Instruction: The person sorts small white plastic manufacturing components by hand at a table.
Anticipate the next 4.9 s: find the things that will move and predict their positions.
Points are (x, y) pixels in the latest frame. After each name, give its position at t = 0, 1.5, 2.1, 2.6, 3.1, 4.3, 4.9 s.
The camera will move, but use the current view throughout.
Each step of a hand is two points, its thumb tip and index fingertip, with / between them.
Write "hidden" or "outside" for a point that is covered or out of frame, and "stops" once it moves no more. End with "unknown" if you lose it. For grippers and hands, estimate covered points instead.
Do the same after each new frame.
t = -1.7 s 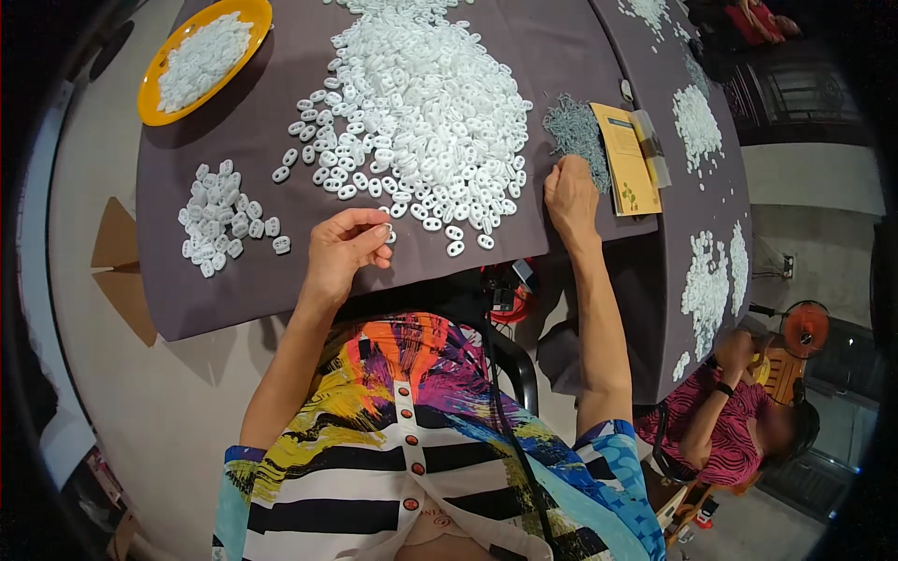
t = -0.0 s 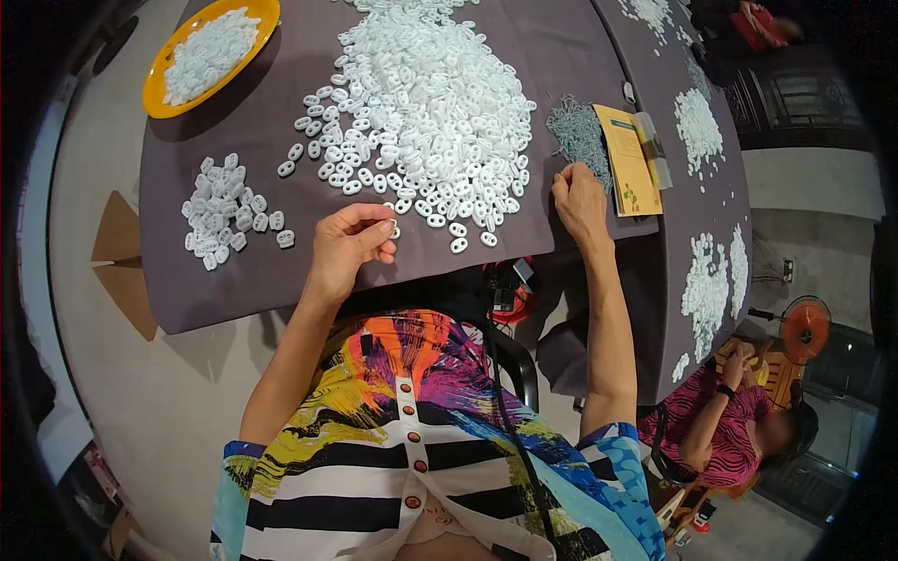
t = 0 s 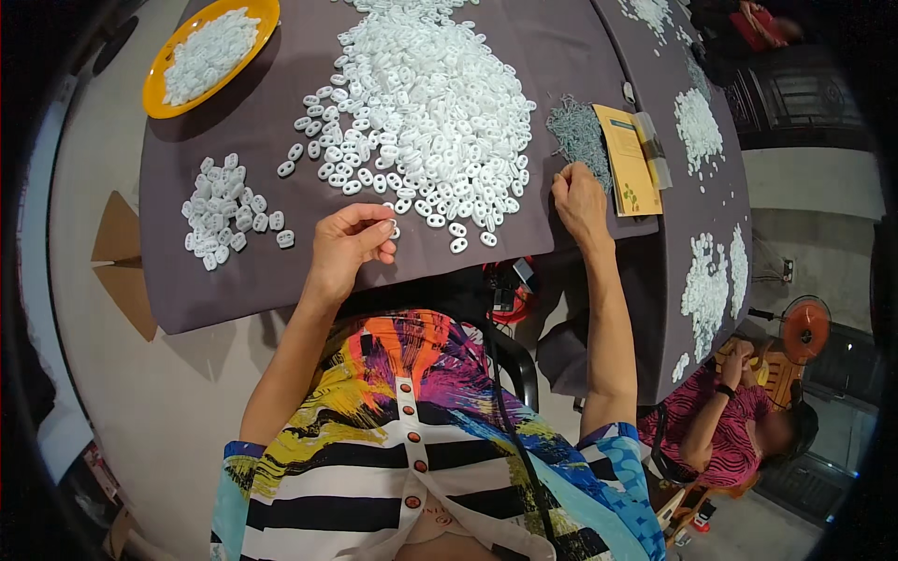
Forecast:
white plastic cord-lock insert: (393, 231) (392, 233) (452, 248) hidden hidden hidden hidden
small gray metal spring: hidden (535, 186) (457, 224) (444, 227) (447, 235) (454, 246) (456, 246)
left hand: (388, 222)/(392, 214) (383, 221)/(395, 214) (452, 229)/(457, 224) (433, 229)/(435, 225) (437, 234)/(437, 233) (446, 243)/(449, 242) (446, 245)/(444, 243)
right hand: (562, 176)/(569, 178) (543, 185)/(541, 180) (467, 223)/(465, 208) (452, 231)/(448, 214) (454, 234)/(453, 221) (465, 242)/(460, 231) (467, 245)/(461, 233)

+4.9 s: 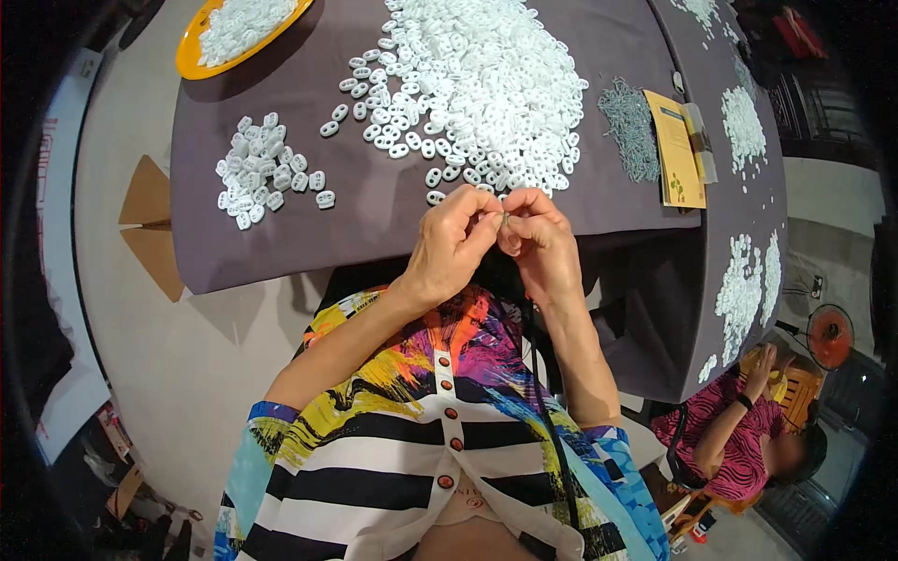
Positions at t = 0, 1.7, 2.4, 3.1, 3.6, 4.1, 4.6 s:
right hand: (516, 218)/(510, 204) (520, 221)/(516, 212) (516, 224)/(511, 216) (507, 222)/(508, 220) (516, 218)/(515, 215) (551, 198)/(547, 196) (538, 198)/(531, 184)

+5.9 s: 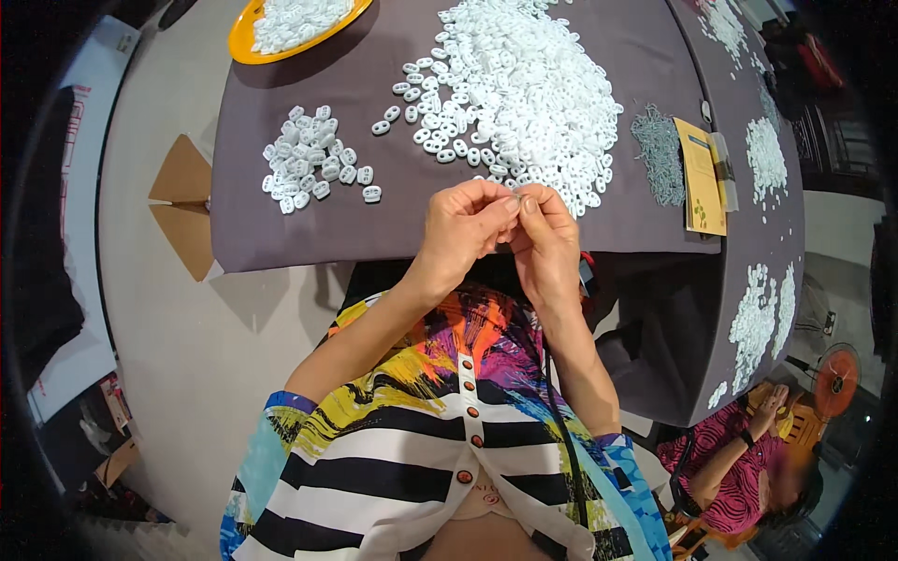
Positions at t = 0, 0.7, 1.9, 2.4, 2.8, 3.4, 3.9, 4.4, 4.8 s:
white plastic cord-lock insert: hidden hidden hidden hidden hidden (523, 206) (523, 207) (514, 210) (470, 220)
small gray metal spring: (521, 199) (507, 192) hidden hidden (517, 207) (525, 195) (524, 195) (516, 197) (494, 198)
left hand: (515, 198)/(519, 206) (502, 191)/(505, 195) (505, 199)/(506, 201) (511, 207)/(515, 208) (511, 207)/(521, 207) (513, 202)/(521, 191) (516, 201)/(523, 187) (513, 205)/(520, 188) (465, 214)/(467, 198)
right hand: (530, 198)/(518, 197) (516, 195)/(507, 190) (649, 173)/(648, 173) (529, 212)/(517, 193) (530, 206)/(525, 205) (537, 201)/(532, 193) (535, 203)/(530, 197) (525, 207)/(519, 203) (480, 215)/(474, 214)

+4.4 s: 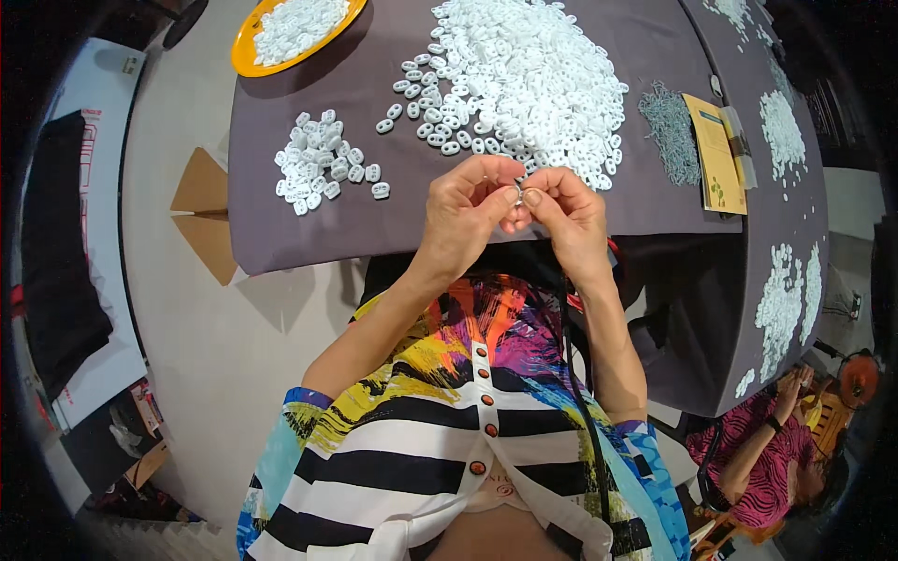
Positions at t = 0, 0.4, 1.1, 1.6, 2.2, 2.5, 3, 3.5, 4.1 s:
white plastic cord-lock insert: (518, 198) (477, 211) (462, 195) (454, 188) (456, 178) (478, 163) (487, 175) (494, 179) (498, 185)
small gray metal spring: (519, 185) (499, 187) (464, 191) hidden hidden hidden hidden hidden hidden
white oval two-hole plastic housing: hidden hidden hidden hidden (481, 122) (490, 150) (497, 162) (516, 159) (510, 169)
left hand: (516, 193)/(522, 175) (471, 205)/(473, 189) (455, 192)/(459, 192) (444, 184)/(450, 184) (448, 173)/(455, 173) (467, 155)/(476, 156) (476, 166)/(487, 163) (484, 173)/(490, 170) (491, 180)/(493, 180)
right hand: (529, 194)/(523, 191) (486, 205)/(480, 204) (475, 188)/(469, 181) (477, 120)/(472, 111) (485, 120)/(486, 113) (500, 150)/(493, 132) (507, 169)/(501, 147) (521, 165)/(515, 140) (518, 174)/(508, 154)

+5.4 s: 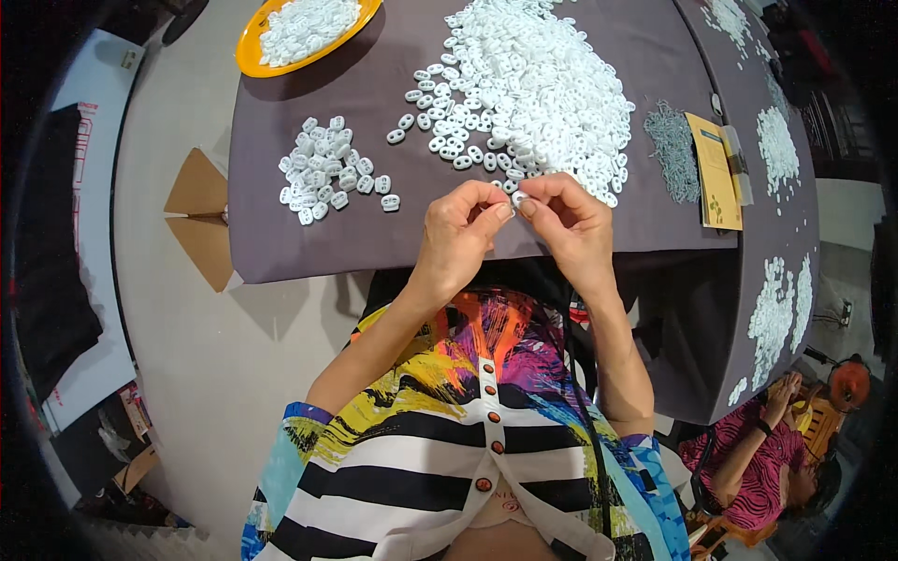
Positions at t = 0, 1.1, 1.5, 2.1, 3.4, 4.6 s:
white plastic cord-lock insert: (511, 210) (513, 206) (515, 200) (515, 195) (523, 197) (523, 204)
left hand: (507, 207)/(507, 207) (507, 201)/(505, 192) (505, 195)/(500, 186) (509, 196)/(506, 177) (518, 189)/(526, 192) (516, 197)/(525, 197)
right hand: (530, 203)/(524, 190) (523, 202)/(513, 187) (526, 198)/(520, 175) (523, 202)/(517, 172) (533, 202)/(536, 174) (525, 214)/(521, 181)

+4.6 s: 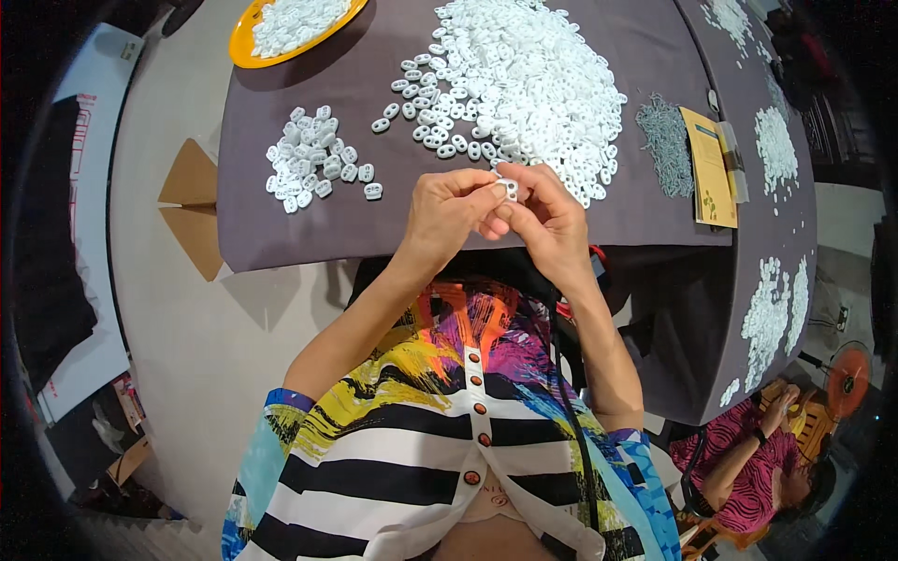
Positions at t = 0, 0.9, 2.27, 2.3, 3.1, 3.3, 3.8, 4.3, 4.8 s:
white oval two-hole plastic housing: (508, 188) (521, 191) (533, 208) (532, 208) (475, 211) (488, 203) (490, 206) hidden hidden
left hand: (499, 186)/(509, 187) (511, 185)/(520, 192) (520, 203)/(529, 216) (519, 202)/(530, 215) (467, 204)/(472, 216) (482, 197)/(487, 211) (481, 196)/(483, 213) (376, 187)/(379, 196) (356, 182)/(361, 185)
right hand: (507, 204)/(504, 170) (523, 204)/(518, 176) (532, 212)/(526, 191) (531, 212)/(526, 190) (481, 219)/(477, 200) (497, 216)/(492, 194) (499, 215)/(491, 197) (648, 170)/(648, 163) (651, 151)/(649, 147)

